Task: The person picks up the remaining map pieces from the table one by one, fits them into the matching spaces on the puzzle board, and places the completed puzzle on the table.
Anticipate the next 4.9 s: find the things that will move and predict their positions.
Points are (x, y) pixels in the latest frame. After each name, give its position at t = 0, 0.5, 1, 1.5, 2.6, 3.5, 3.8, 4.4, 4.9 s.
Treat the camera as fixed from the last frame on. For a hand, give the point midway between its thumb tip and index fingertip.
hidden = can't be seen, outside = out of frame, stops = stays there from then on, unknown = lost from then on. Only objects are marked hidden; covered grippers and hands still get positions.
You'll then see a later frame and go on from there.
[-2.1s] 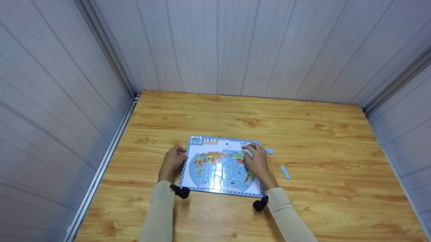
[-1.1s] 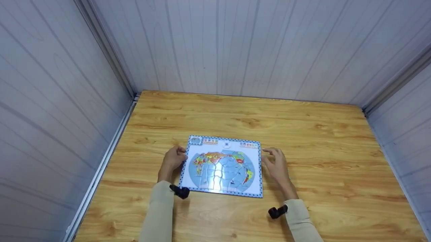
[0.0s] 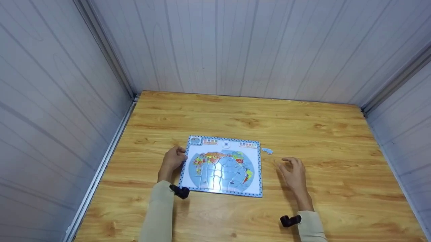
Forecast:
light blue puzzle piece: (283, 170) (283, 170) (283, 169) (282, 169) (281, 170) (275, 162) (271, 158) (263, 152) (253, 148)
right hand: (278, 161) (282, 165) (284, 170) (283, 170) (281, 169) (276, 161) (272, 157) (263, 152) (254, 148)

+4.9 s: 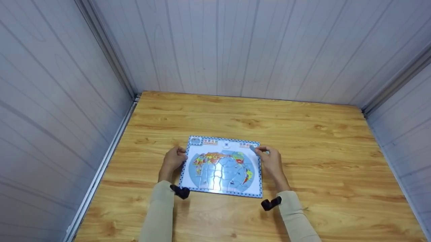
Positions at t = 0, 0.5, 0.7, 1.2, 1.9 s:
light blue puzzle piece: (253, 149) (242, 147) (239, 146) (233, 145) (226, 145)
right hand: (254, 148) (243, 146) (240, 145) (233, 145) (226, 145)

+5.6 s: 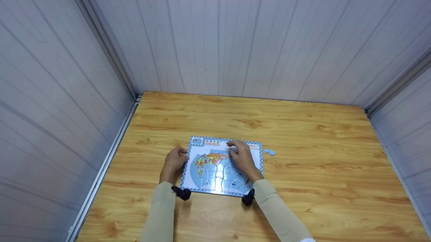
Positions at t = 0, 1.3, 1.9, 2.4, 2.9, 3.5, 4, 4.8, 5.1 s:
light blue puzzle piece: (269, 152) (269, 152) (269, 152) (269, 151) (270, 152) (269, 152) (262, 146) (244, 143) (231, 143)
right hand: (226, 145) (257, 143) (268, 145) (271, 150) (271, 151) (270, 150) (264, 145) (242, 140) (232, 142)

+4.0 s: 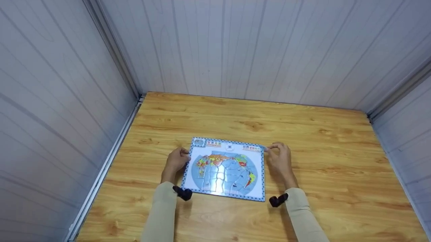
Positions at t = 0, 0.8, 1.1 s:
light blue puzzle piece: (264, 149) (245, 145) (232, 145)
right hand: (266, 148) (244, 142) (234, 143)

